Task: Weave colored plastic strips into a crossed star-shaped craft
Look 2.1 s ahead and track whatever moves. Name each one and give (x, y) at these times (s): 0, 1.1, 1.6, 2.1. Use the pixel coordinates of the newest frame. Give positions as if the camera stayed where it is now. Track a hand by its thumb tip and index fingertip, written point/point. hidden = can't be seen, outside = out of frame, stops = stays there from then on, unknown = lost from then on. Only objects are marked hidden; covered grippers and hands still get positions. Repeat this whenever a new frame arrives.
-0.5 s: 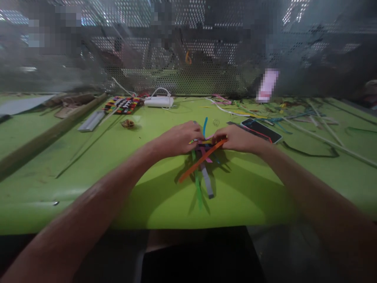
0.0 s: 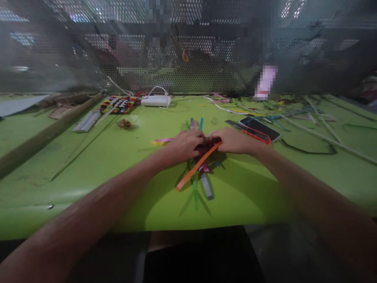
orange plastic strip: (199, 164) (207, 156) (200, 164) (197, 164)
left hand: (204, 149)/(206, 147) (192, 129)/(193, 131) (197, 146)/(209, 148) (195, 150)/(205, 154)
right hand: (218, 149)/(216, 149) (225, 144)/(224, 145) (217, 149)/(213, 151) (218, 149)/(216, 150)

